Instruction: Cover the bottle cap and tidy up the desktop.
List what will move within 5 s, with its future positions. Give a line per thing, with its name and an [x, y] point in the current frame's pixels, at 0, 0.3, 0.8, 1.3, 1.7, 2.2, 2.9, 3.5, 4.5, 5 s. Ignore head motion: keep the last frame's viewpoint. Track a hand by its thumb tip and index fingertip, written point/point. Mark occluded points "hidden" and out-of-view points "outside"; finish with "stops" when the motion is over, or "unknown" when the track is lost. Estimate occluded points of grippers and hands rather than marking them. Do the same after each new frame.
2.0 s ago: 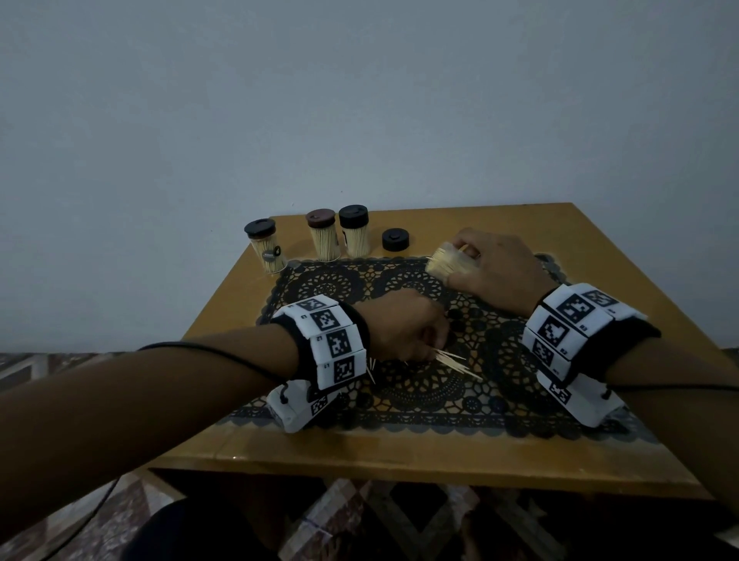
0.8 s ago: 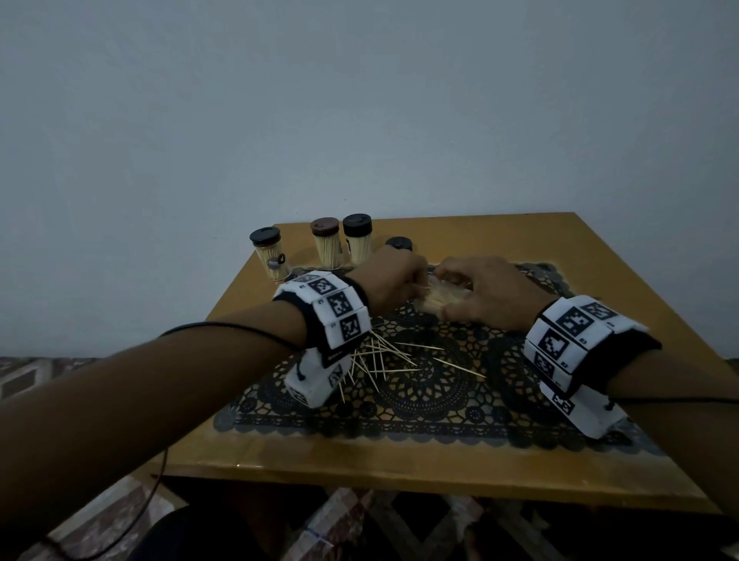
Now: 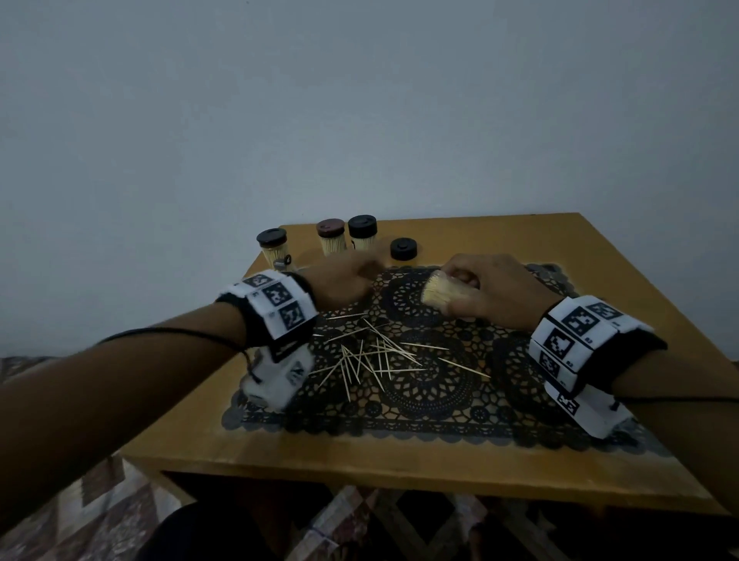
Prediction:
clear toothpick jar: [448, 293] [447, 293] [447, 294] [446, 294] [445, 293] [446, 293] [444, 300] stops
loose toothpicks: [375, 355] [374, 356] [376, 357] [400, 359] [399, 358] [408, 359] [406, 351] [404, 325] [419, 298] [406, 303]
left hand: [363, 281]/[384, 266] [360, 332]/[363, 312] [355, 362]/[382, 341] [388, 358]/[382, 355] [382, 368]/[420, 334] [396, 354]/[400, 351] [397, 344]/[405, 337] [398, 318]/[392, 322] [409, 296]/[416, 292] [388, 315]/[400, 298]
right hand: [440, 311]/[440, 280] [441, 311]/[441, 281] [439, 311]/[440, 283] [439, 312]/[439, 282] [440, 312]/[440, 283] [439, 312]/[440, 282] [441, 320]/[436, 288] [444, 321]/[435, 291] stops

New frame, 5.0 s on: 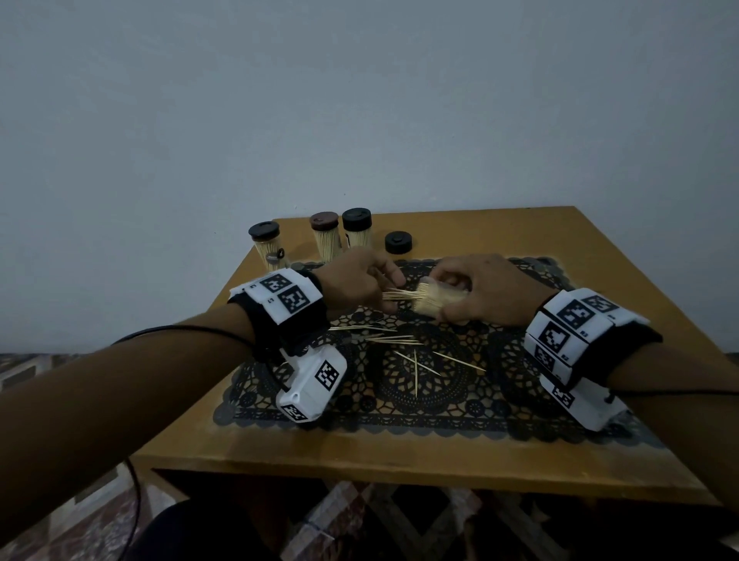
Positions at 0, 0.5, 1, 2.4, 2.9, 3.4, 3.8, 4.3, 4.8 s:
loose toothpicks: [402, 296] [395, 342] [395, 342] [368, 333] [377, 330] [380, 319] [411, 292] [406, 349] [395, 342]
left hand: [383, 309]/[395, 292] [418, 282]/[409, 277] [326, 308]/[341, 296] [340, 320]/[333, 324] [358, 326]/[361, 324] [369, 317]/[361, 314] [400, 286]/[392, 292] [377, 281]/[388, 268] [370, 327]/[366, 330]

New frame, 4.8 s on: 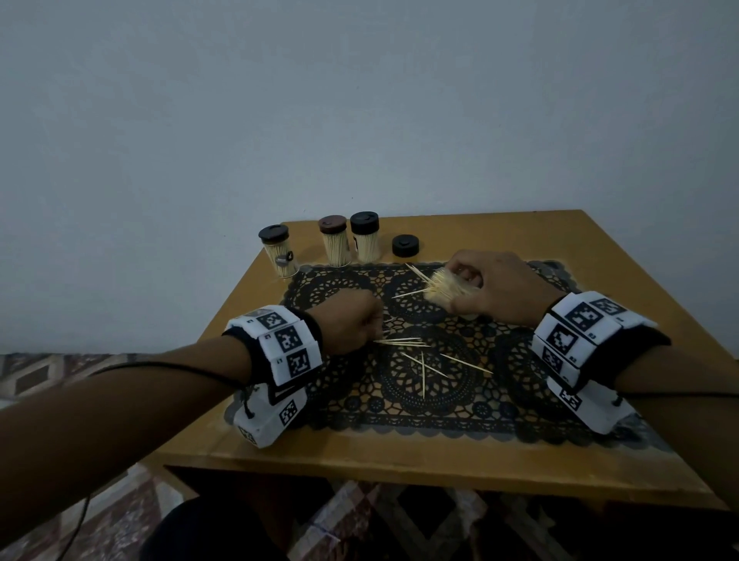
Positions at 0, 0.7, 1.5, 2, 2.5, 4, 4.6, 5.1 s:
clear toothpick jar: [450, 289] [457, 285] [456, 286] [455, 287] [455, 292] [447, 293] [447, 293] [443, 302]
loose toothpicks: [402, 344] [412, 343] [432, 371] [441, 373] [404, 317] [427, 294] [423, 291] [419, 292]
left hand: [377, 329]/[373, 332] [401, 336]/[394, 329] [419, 359]/[431, 358] [418, 362]/[416, 363] [390, 320]/[378, 323] [435, 316]/[432, 256] [413, 307]/[424, 289] [421, 293]/[421, 292]
right hand: [443, 310]/[445, 280] [450, 303]/[455, 275] [449, 305]/[454, 275] [449, 306]/[453, 275] [449, 310]/[447, 278] [439, 311]/[440, 285] [442, 314]/[438, 280] [439, 324]/[431, 289]

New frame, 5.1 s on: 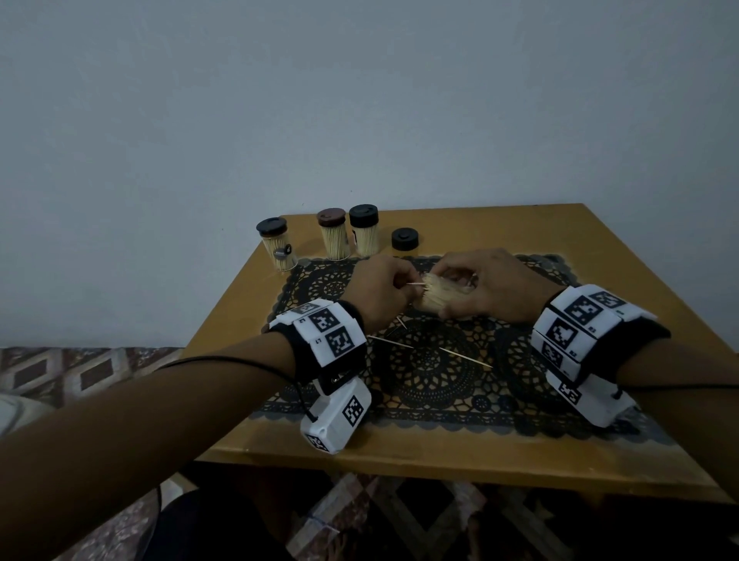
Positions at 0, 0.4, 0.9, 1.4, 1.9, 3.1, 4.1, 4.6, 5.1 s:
clear toothpick jar: [442, 295] [443, 295] [447, 286] [456, 277] [463, 270] [460, 274] [452, 283] stops
loose toothpicks: [418, 285] [408, 342] [394, 316] [400, 334] [420, 341] [467, 351] [411, 268] hidden hidden
left hand: [420, 286]/[420, 285] [403, 309]/[424, 301] [367, 297]/[401, 291] [382, 323]/[386, 330] [403, 338]/[403, 338] [453, 348]/[447, 340] [393, 257]/[395, 261] [427, 275]/[427, 271] [433, 312]/[435, 254]
right hand: [439, 317]/[430, 281] [440, 315]/[433, 280] [442, 304]/[440, 275] [448, 294]/[451, 266] [453, 285]/[462, 259] [453, 289]/[456, 263] [445, 302]/[442, 269] [439, 307]/[435, 275] [437, 298]/[447, 274]

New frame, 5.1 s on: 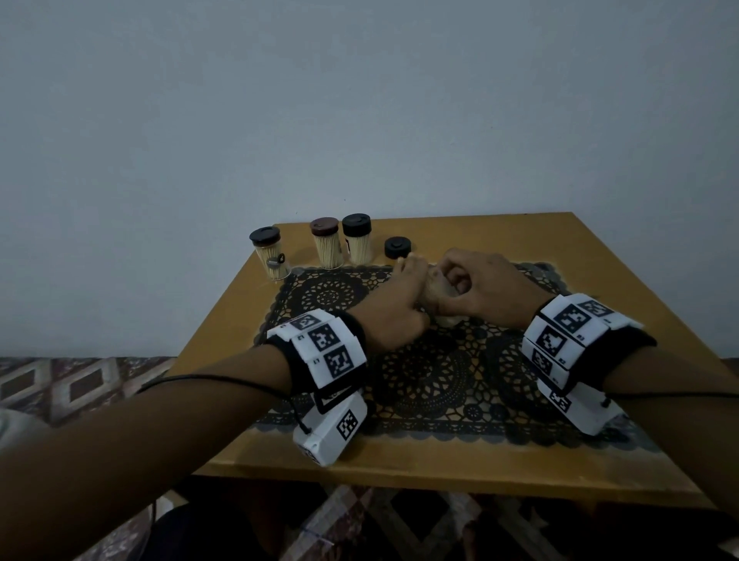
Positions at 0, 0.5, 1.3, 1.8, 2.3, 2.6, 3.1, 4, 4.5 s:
clear toothpick jar: [441, 297] [443, 302] [465, 270] [464, 269] [460, 270] [433, 268] [421, 276] [439, 257] [461, 236]
black bottle cap: [397, 248] [397, 248] [417, 245] [427, 244] [442, 254] [407, 262] [394, 263] [420, 240] [457, 213]
left hand: [425, 322]/[427, 264] [427, 308]/[451, 254] [419, 257]/[416, 242] [425, 244]/[435, 233] [444, 251]/[452, 228] [431, 231]/[408, 264] [406, 253]/[406, 248] [381, 221]/[381, 214] [363, 235]/[359, 201]
right hand: [429, 307]/[439, 284] [437, 302]/[443, 280] [451, 275]/[475, 260] [449, 277]/[471, 257] [444, 284]/[457, 255] [417, 279]/[425, 248] [402, 290]/[410, 259] [424, 273]/[431, 230] [449, 241]/[469, 221]

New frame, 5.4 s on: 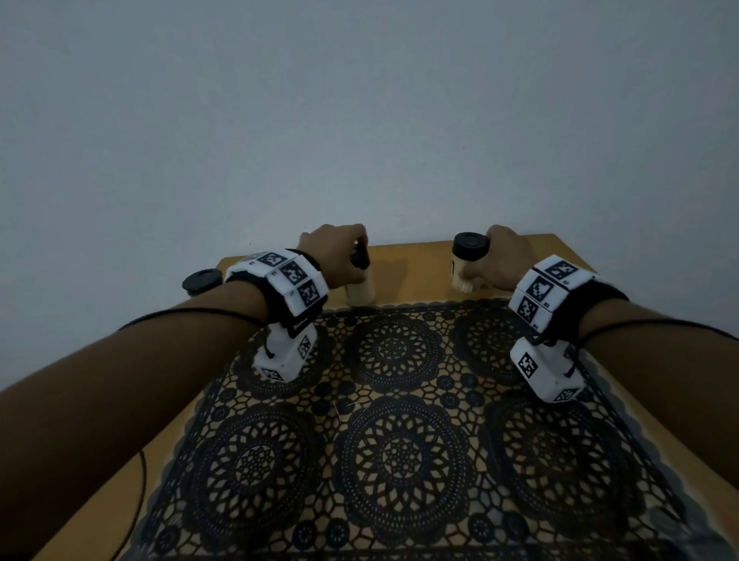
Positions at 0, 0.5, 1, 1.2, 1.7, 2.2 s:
toothpick jar with thick black lid: [360, 274] [421, 266] [400, 271] stops
toothpick jar with brown lid: [279, 279] [279, 279] [279, 279] [279, 279] [275, 286] [334, 271]
toothpick jar with thin black lid: [204, 285] [204, 285] [204, 285] [208, 292] [218, 308] [281, 279]
left hand: [362, 272]/[363, 245] [422, 267]/[417, 237] [328, 247]/[338, 214] [258, 270]/[250, 239] [221, 293]/[227, 277] [290, 273]/[287, 239]
right hand: [459, 277]/[481, 255] [465, 276]/[486, 255] [437, 253]/[471, 202] [348, 255]/[366, 215] [266, 290]/[271, 255] [326, 267]/[340, 240]

